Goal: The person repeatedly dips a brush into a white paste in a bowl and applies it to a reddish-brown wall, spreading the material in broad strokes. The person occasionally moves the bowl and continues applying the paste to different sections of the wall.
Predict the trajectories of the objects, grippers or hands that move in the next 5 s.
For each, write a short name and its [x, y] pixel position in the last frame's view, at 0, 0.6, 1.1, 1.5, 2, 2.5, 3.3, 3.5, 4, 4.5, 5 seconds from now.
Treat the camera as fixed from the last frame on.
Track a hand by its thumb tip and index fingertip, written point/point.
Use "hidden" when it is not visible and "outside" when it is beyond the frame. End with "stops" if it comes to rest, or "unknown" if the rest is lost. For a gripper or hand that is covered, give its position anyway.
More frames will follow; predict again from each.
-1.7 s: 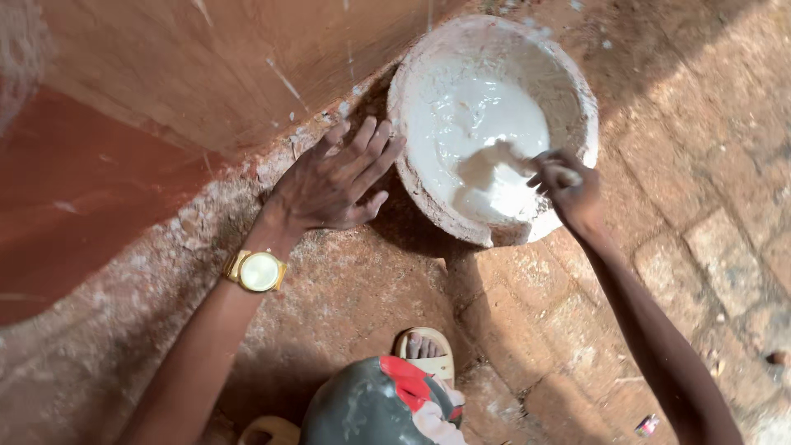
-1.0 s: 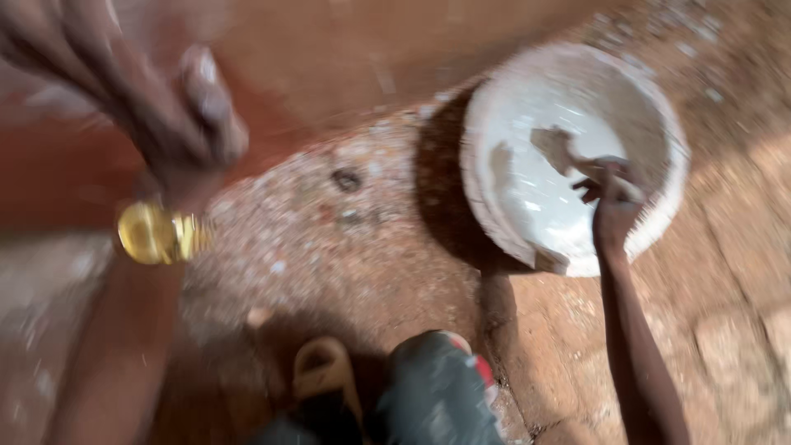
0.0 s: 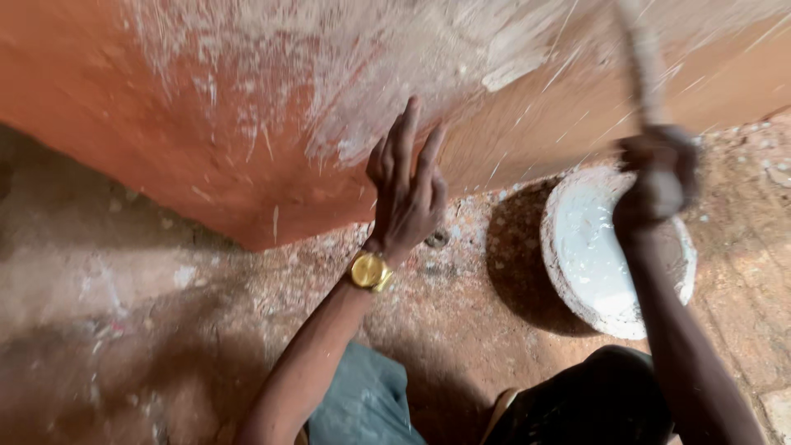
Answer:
paste-covered paintbrush with wooden handle: [646, 93] [480, 182] [639, 111] [423, 209] [603, 114] [466, 180] [601, 119] [461, 200] [683, 106] [455, 198] [709, 99]
left hand: [429, 171]/[433, 125] [412, 180]/[424, 159] [406, 172]/[426, 136] [400, 168]/[421, 132] [402, 163]/[422, 117] [410, 167]/[429, 120] [426, 180]/[445, 133] [427, 176]/[452, 132] [427, 186]/[453, 137] [416, 181]/[441, 129] [440, 188]/[464, 140]
right hand: [653, 176]/[638, 145] [494, 216]/[494, 209] [622, 171]/[625, 143] [439, 230]/[425, 221] [619, 164]/[600, 149] [476, 225]/[466, 199] [589, 161]/[597, 144] [482, 227]/[463, 211] [683, 143]/[665, 132] [475, 218]/[462, 207] [716, 129]/[704, 117]

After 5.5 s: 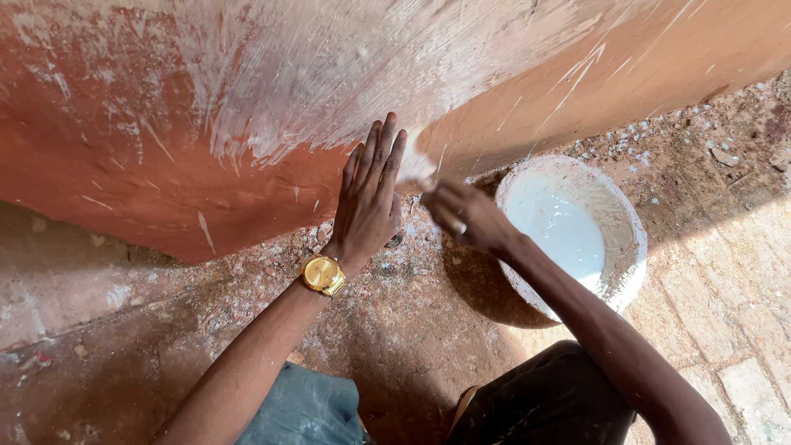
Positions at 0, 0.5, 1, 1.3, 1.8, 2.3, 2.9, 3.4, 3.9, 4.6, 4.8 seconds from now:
paste-covered paintbrush with wooden handle: [426, 183] [634, 96] [415, 205] [599, 82] [419, 178] [531, 74] [652, 46] [466, 90] [667, 189] [616, 272] [617, 301]
left hand: [387, 186]/[399, 129] [383, 185]/[399, 127] [374, 185]/[384, 127] [367, 187]/[374, 127] [344, 172]/[342, 109] [335, 178]/[335, 118] [351, 180]/[338, 122] [370, 180]/[355, 120] [447, 265]/[465, 232] [496, 262]/[509, 231] [484, 261]/[492, 230]
right hand: [435, 213]/[420, 196] [631, 119]/[620, 111] [437, 220]/[420, 210] [597, 125]/[586, 114] [454, 200]/[438, 193] [516, 129]/[513, 121] [636, 88]/[633, 78] [519, 136]/[499, 124] [669, 175]/[652, 174] [629, 282]/[613, 281] [635, 308]/[619, 307]

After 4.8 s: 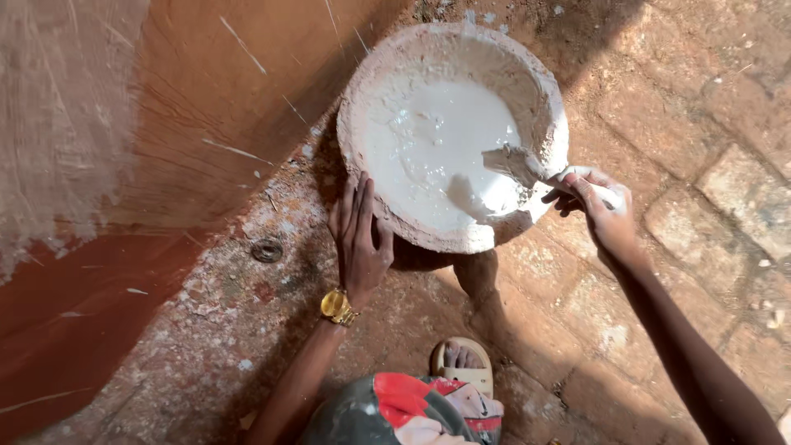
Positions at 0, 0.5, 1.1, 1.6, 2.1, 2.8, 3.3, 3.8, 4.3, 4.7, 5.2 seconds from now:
paste-covered paintbrush with wooden handle: [550, 177] [512, 117] hidden hidden [6, 161] outside outside outside hidden hidden outside
left hand: [383, 218]/[369, 180] [203, 260]/[77, 262] unknown
right hand: [571, 177]/[555, 181] [555, 106]/[534, 116] unknown

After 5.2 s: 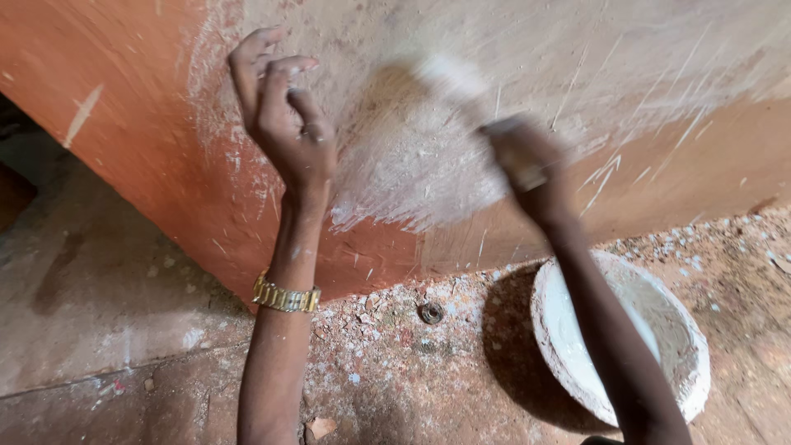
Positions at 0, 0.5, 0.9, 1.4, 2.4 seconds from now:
paste-covered paintbrush with wooden handle: [480, 117] [582, 73] [472, 133] [702, 328] [635, 370]
left hand: [288, 84]/[313, 60] [312, 100]/[330, 79] [332, 86]/[352, 80] [584, 285]/[614, 256] [550, 371]/[584, 317]
right hand: [492, 147]/[483, 137] [580, 100]/[578, 86] [487, 172]/[486, 169] [697, 321]/[685, 313] [641, 384]/[634, 380]

